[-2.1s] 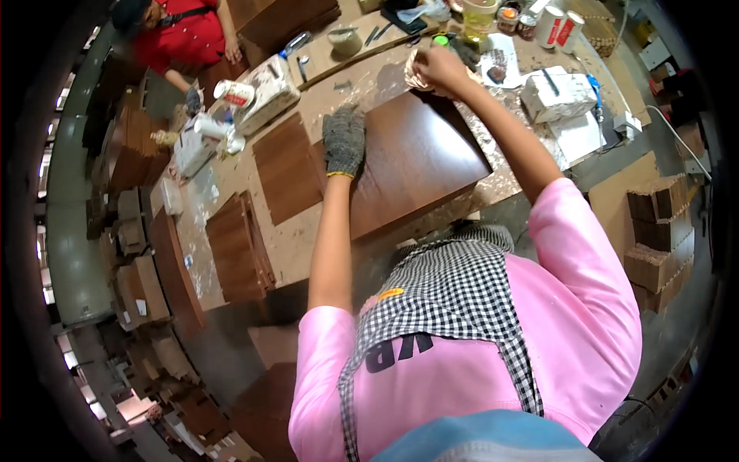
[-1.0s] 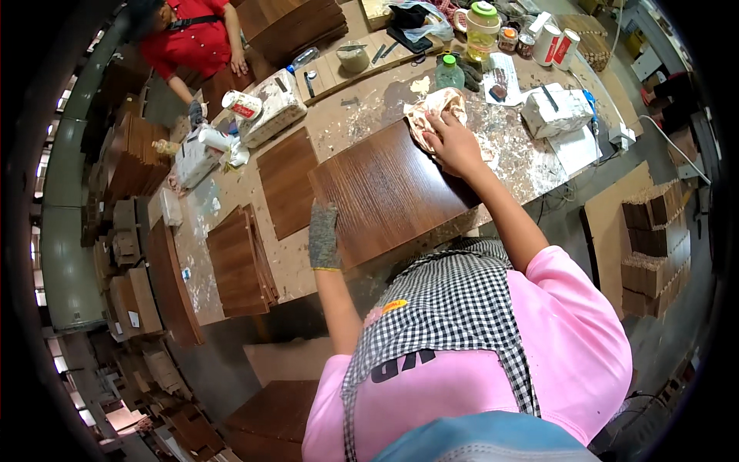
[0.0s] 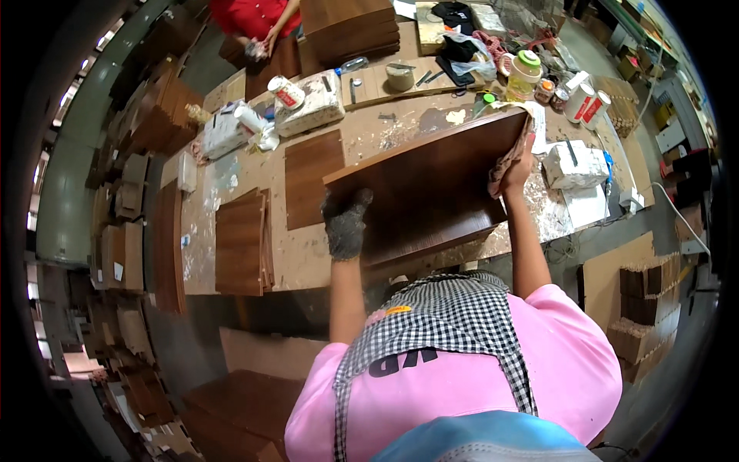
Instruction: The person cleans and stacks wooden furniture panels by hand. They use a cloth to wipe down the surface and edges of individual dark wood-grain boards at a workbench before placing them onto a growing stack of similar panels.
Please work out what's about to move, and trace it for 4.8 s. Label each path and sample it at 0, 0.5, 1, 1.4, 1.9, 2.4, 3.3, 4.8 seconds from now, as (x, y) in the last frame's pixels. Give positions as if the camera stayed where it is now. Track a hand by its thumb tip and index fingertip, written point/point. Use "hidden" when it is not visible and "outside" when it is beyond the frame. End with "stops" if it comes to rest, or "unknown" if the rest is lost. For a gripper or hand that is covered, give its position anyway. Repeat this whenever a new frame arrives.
stained wiping cloth: (517, 144) (406, 155) (345, 157) (550, 107) (486, 178) (476, 138) (401, 180) (503, 186)
dark wood-grain panel: (425, 185) (406, 198) (455, 156) (431, 177) (420, 184) (445, 215) (418, 218) (416, 209)
left hand: (367, 189)/(355, 177) (371, 191)/(358, 175) (358, 190)/(342, 170) (369, 199)/(355, 184) (345, 216)/(328, 202) (377, 252)/(379, 233) (388, 253)/(359, 234) (377, 258)/(359, 237)
right hand: (534, 136)/(510, 123) (438, 127)/(456, 119) (328, 163)/(333, 146) (572, 102)/(566, 105) (496, 146)/(485, 137) (488, 135)/(478, 128) (412, 185)/(413, 164) (495, 203)/(509, 207)

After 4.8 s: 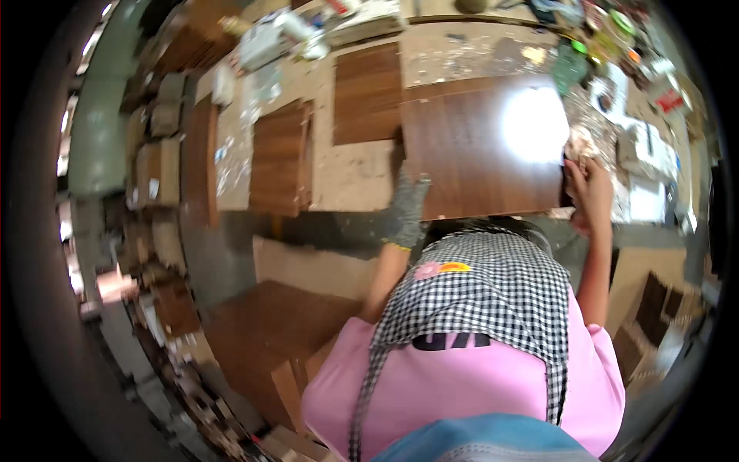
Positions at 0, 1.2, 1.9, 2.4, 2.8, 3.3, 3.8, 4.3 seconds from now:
stained wiping cloth: (582, 150) (541, 190) (541, 190) (541, 190) hidden hidden hidden hidden
dark wood-grain panel: (485, 148) (455, 130) stops
stack of brown wooden panels: (281, 158) (281, 158) (281, 158) (294, 164) (305, 157) (293, 165) (299, 162) (280, 160)
left hand: (432, 193)/(414, 165) (279, 220)/(275, 213) (271, 233)/(266, 231) (262, 155)/(264, 153) (270, 129)/(273, 129) (244, 221)/(254, 217) (250, 238)/(257, 234) (221, 171)/(222, 162)
right hand: (569, 165)/(582, 174) (497, 184)/(488, 174) (361, 250)/(356, 243) (316, 141)/(342, 126) (314, 104)/(330, 112) (250, 119)/(271, 115) (245, 125)/(277, 120) (304, 135)/(311, 120)

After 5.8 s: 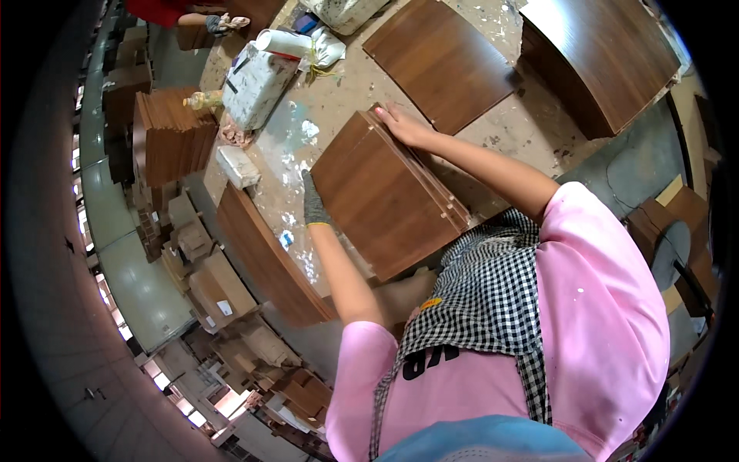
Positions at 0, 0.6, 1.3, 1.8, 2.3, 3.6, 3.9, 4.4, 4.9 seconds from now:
stack of brown wooden panels: (387, 194) (387, 191) (381, 183) (391, 180) (396, 175) (395, 176) (401, 168) (404, 167) (397, 169)
left hand: (304, 170)/(320, 168) (321, 214)/(329, 202) (366, 254)/(370, 243) (386, 270)/(391, 247) (384, 268)/(387, 238) (377, 244)/(379, 231) (339, 196)/(334, 183) (328, 180)/(324, 163) (384, 273)/(378, 266)
right hand: (374, 111)/(384, 105) (409, 141)/(413, 137) (430, 220)/(448, 200) (303, 142)/(318, 128) (301, 155)/(337, 136) (428, 182)/(436, 184) (374, 89)/(385, 99) (351, 101)/(365, 106) (336, 119)/(331, 106)

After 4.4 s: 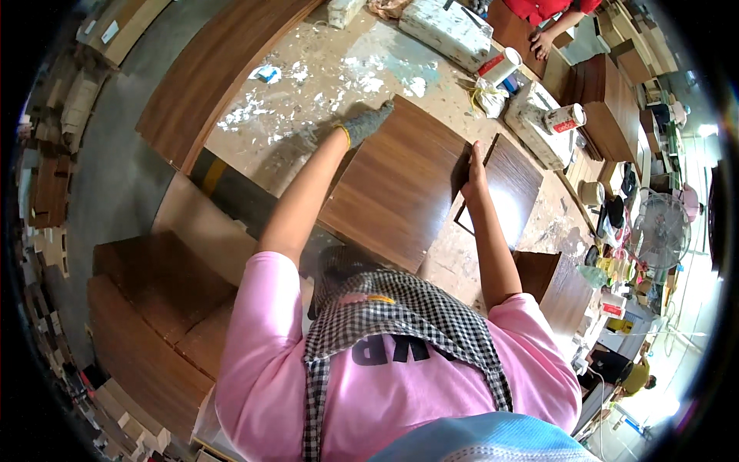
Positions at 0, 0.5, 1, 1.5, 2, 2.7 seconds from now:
stack of brown wooden panels: (398, 185) (404, 184) (416, 187) (419, 182) (407, 188) (415, 193)
left hand: (361, 109)/(379, 103) (304, 214)/(301, 201) (392, 301)/(392, 299) (396, 288)/(401, 281) (319, 198)/(330, 182) (338, 177)/(359, 174)
right hand: (479, 141)/(457, 144) (470, 133)/(472, 123) (411, 75)/(432, 87) (408, 75)/(430, 83) (481, 191)/(479, 188) (464, 209)/(437, 218)

